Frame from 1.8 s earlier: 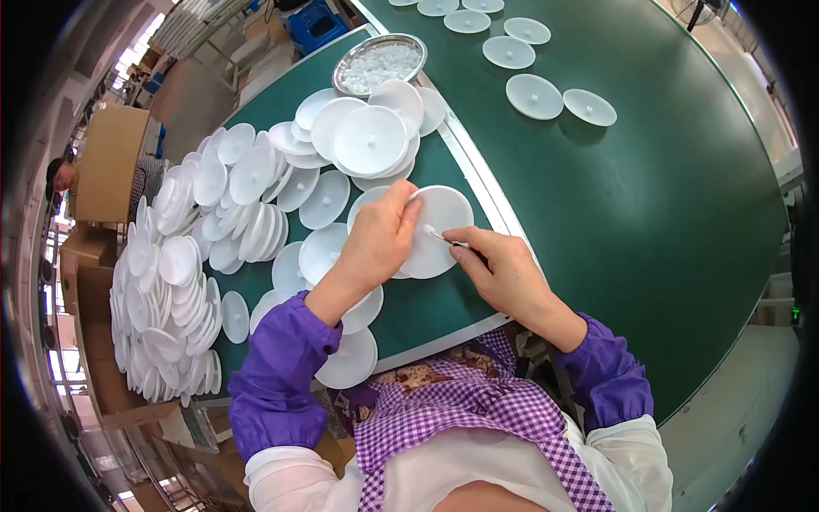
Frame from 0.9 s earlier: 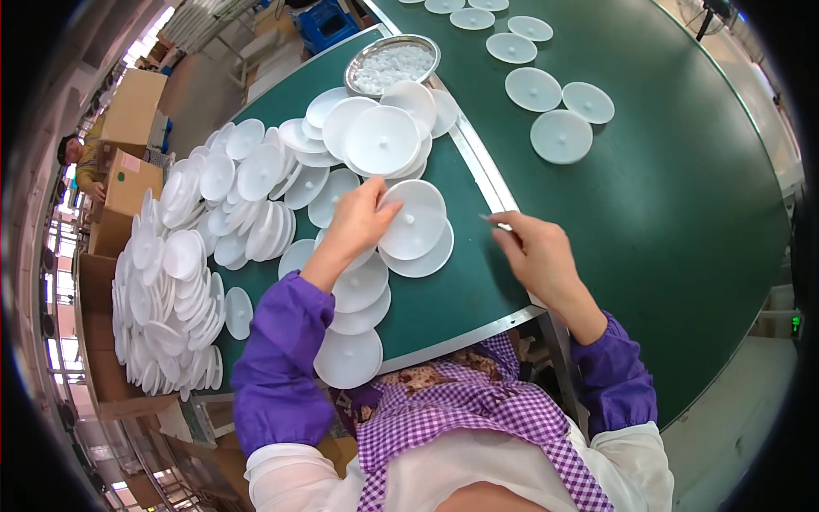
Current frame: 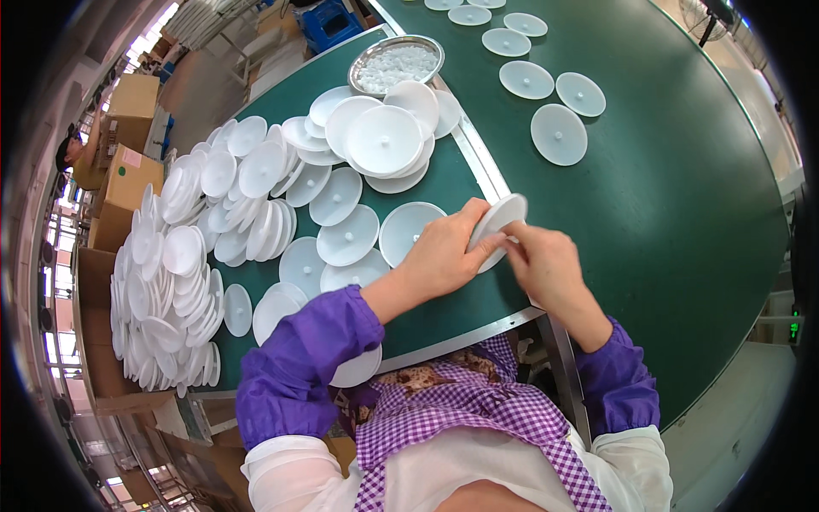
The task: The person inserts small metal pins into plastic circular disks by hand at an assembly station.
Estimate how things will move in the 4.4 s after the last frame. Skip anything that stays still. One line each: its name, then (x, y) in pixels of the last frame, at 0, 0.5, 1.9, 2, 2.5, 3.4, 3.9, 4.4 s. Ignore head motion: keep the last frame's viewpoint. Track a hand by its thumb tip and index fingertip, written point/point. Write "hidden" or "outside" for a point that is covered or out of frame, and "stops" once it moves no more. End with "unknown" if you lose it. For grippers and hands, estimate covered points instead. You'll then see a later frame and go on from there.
small metal hand tool: (472, 234) (490, 232) (540, 217) (529, 224) (425, 247) (568, 194) (449, 241) (438, 247)
white plastic disk: (496, 230) (525, 144) stops
white plastic disk: (409, 233) (438, 237) (584, 182) stops
white plastic disk: (335, 196) (335, 196) (340, 192) (336, 198) (396, 235) (549, 177) (501, 127) (501, 127)
white plastic disk: (348, 234) (348, 234) (348, 234) (348, 234) (348, 234) (348, 234) (396, 230) (436, 245)
left hand: (489, 232)/(481, 217) (431, 219)/(424, 211) (327, 208)/(317, 221) (316, 210)/(318, 216) (367, 205)/(370, 200) (383, 209)/(365, 188) (384, 218)/(386, 216) (418, 221)/(420, 216)
right hand: (514, 242)/(512, 233) (498, 241)/(494, 231) (544, 225)/(546, 219) (537, 231)/(539, 224) (437, 261)/(434, 245) (561, 203)/(565, 198) (461, 252)/(459, 241) (448, 258)/(449, 249)

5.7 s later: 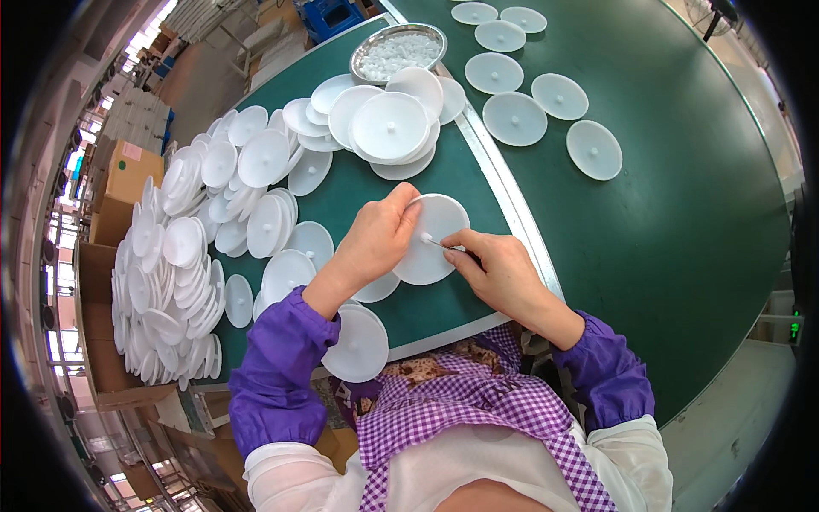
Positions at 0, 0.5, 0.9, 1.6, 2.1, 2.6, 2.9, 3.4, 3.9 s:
small metal hand tool: (443, 246) (452, 241) (459, 236) (455, 243) (587, 189) (526, 201) (449, 237) (433, 236) hidden
white plastic disk: (430, 238) (563, 176) (606, 120) stops
white plastic disk: (375, 282) (375, 282) (398, 235) (459, 238) (503, 80) stops
white plastic disk: (354, 343) (354, 343) (354, 343) (354, 343) (353, 348) (374, 244) (408, 240) (421, 228) (425, 215)
left hand: (417, 204)/(414, 205) (407, 236)/(408, 196) (391, 214)/(385, 209) (452, 222)/(453, 202) (359, 339)/(364, 308) (376, 208)/(375, 204) (394, 202)/(391, 200) (408, 203)/(410, 190) (437, 219)/(436, 198)
right hand: (449, 257)/(448, 246) (569, 194)/(573, 195) (474, 247)/(475, 236) (466, 248)/(476, 248) (592, 194)/(595, 192) (533, 212)/(535, 203) (459, 250)/(460, 237) (440, 245)/(449, 243) (442, 242)/(443, 233)

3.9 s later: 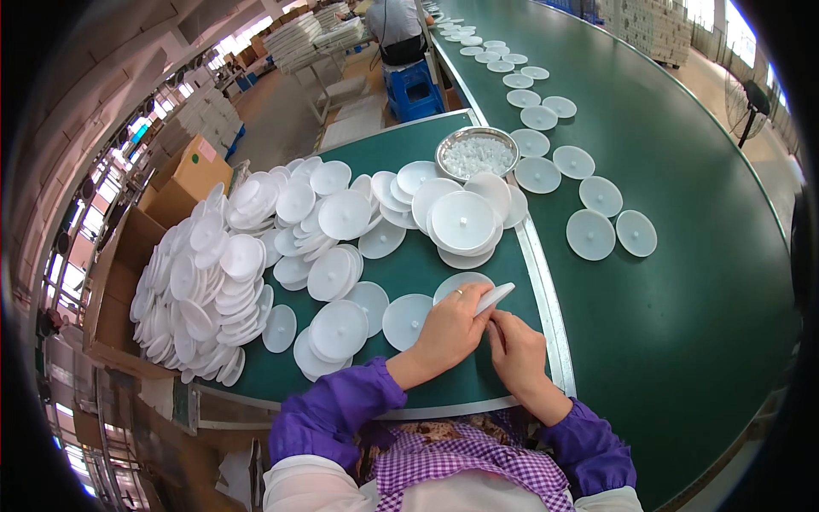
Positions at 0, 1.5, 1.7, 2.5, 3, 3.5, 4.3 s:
white plastic disk: (493, 300) (596, 193) stops
white plastic disk: (461, 287) (495, 313) (500, 313) (524, 322) (535, 330) (573, 202) (573, 202)
white plastic disk: (408, 321) (408, 321) (408, 321) (408, 321) (408, 321) (452, 333) (515, 326)
left hand: (488, 306)/(491, 289) (481, 302)/(484, 296) (484, 304)/(488, 299) (527, 325)/(525, 316) (535, 347)/(535, 316) (443, 319)/(440, 307) (512, 322)/(504, 313)
right hand: (487, 326)/(490, 319) (507, 336)/(507, 326) (509, 337)/(509, 327) (539, 339)/(540, 338) (571, 329)/(572, 325) (519, 336)/(520, 324) (525, 344)/(527, 338)

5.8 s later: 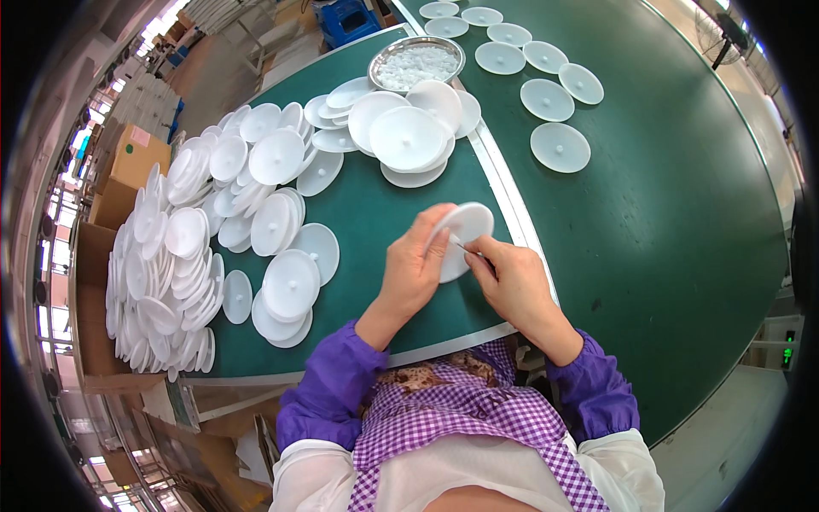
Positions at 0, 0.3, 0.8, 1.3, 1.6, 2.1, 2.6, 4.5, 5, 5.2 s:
small metal hand tool: (465, 250) (485, 237) (517, 216) (454, 227) (460, 237) (575, 209) (484, 233) (516, 218) (503, 252) (502, 250)
white plastic disk: (459, 239) (500, 229) (566, 86) stops
white plastic disk: (408, 138) (408, 138) (399, 152) (436, 215) (450, 229) (565, 198) (510, 135) stops
white plastic disk: hidden hidden hidden (428, 164) (428, 164) (427, 165) (463, 221) (587, 144) stops
white plastic disk: hidden hidden hidden hidden hidden hidden hidden (442, 215) (485, 238) (487, 239)
left hand: (445, 229)/(447, 210) (480, 215)/(473, 199) (388, 165)/(391, 175) (410, 212)/(417, 211) (435, 222)/(437, 216) (410, 173)/(439, 193) (443, 227)/(448, 213) (440, 230)/(457, 228) (471, 255)/(475, 241) (472, 253)/(476, 241)
right hand: (470, 257)/(475, 254) (518, 238)/(523, 236) (520, 227)/(520, 217) (464, 239)/(462, 229) (465, 246)/(469, 243) (571, 212)/(577, 212) (494, 245)/(491, 233) (524, 231)/(524, 221) (512, 266)/(510, 254) (511, 263)/(508, 252)

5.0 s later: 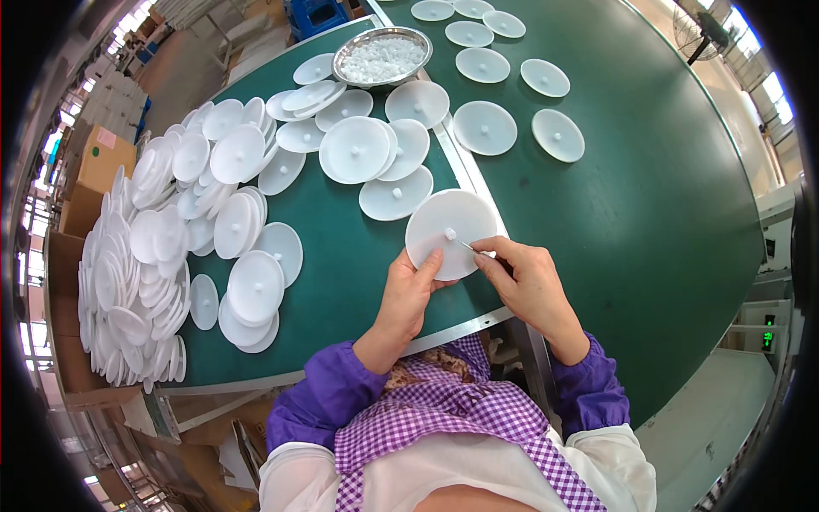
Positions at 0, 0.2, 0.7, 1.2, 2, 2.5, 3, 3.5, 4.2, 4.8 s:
small metal hand tool: (471, 247) (470, 245) (473, 248) (495, 218) (412, 259) (420, 254) (433, 231) (445, 209) (414, 230) (538, 200)
white plastic disk: (450, 234) (453, 235) (455, 241) (540, 44) stops
white plastic disk: (395, 192) (395, 192) (395, 192) (316, 190) (380, 249) (386, 242) (453, 219) (510, 127) stops
white plastic disk: (354, 150) (354, 150) (354, 150) (354, 150) (354, 150) (354, 150) (354, 150) (361, 184) (380, 217) (537, 176)
white plastic disk: hidden hidden hidden hidden (337, 141) (337, 141) (337, 141) (337, 141) (337, 141) (353, 155)
left hand: (437, 250)/(441, 236) (438, 248)/(443, 236) (461, 248)/(459, 230) (375, 208)/(357, 199) (381, 226)/(382, 226) (394, 226)/(396, 221) (463, 223)/(459, 211) (365, 194)/(353, 184) (384, 214)/(392, 210) (372, 161)/(355, 136)
right hand: (480, 261)/(478, 248) (479, 258)/(475, 246) (482, 252)/(485, 249) (504, 229)/(504, 220) (423, 273)/(421, 260) (426, 267)/(431, 260) (496, 239)/(503, 241) (458, 228)/(454, 211) (428, 247)/(422, 231) (538, 209)/(539, 201)

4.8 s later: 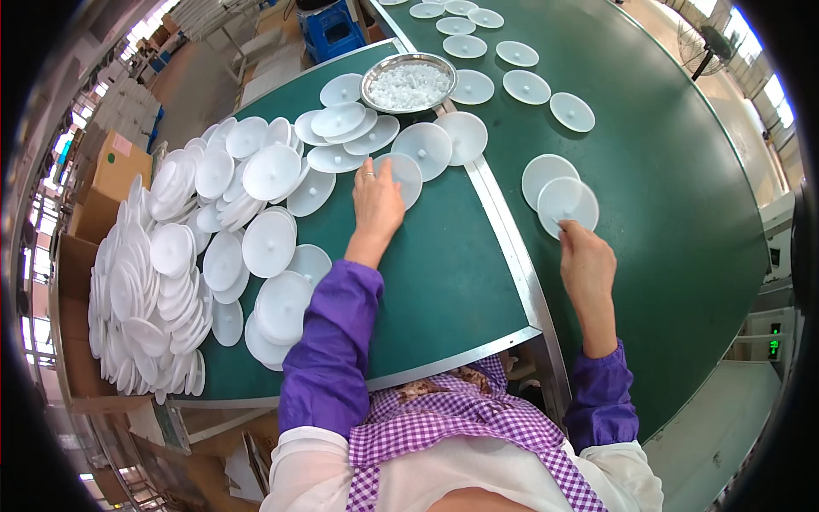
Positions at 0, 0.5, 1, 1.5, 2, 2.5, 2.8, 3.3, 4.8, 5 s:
small metal hand tool: (562, 227) (468, 246) (471, 252) (534, 245) (584, 240) (534, 243) (505, 245) (492, 260) hidden (601, 243)
white plastic disk: (568, 209) (599, 177) stops
white plastic disk: (397, 180) (456, 234) (481, 238) (526, 229) (601, 219) (613, 214) stops
white plastic disk: (461, 137) (461, 137) (461, 137) (461, 137) (461, 134) (468, 209) (482, 234) (490, 250) (595, 188) (595, 188)
white plastic disk: (422, 151) (422, 151) (422, 151) (422, 151) (422, 151) (422, 151) (422, 151) (422, 151) (509, 262) (585, 220)
left hand: (405, 185)/(389, 160) (437, 232)/(433, 220) (450, 233)/(449, 226) (481, 233)/(478, 224) (458, 174)/(455, 156) (444, 211)/(433, 188) (461, 216)/(460, 216) (473, 235)/(474, 227) (497, 272)/(493, 253) (376, 238)/(366, 218)
right hand: (562, 235)/(562, 227) (480, 258)/(476, 247) (482, 267)/(480, 255) (503, 266)/(502, 261) (584, 244)/(585, 240) (538, 254)/(537, 246) (514, 260)/(511, 246) (502, 272)/(500, 264) (531, 277)/(531, 271) (600, 248)/(600, 242)

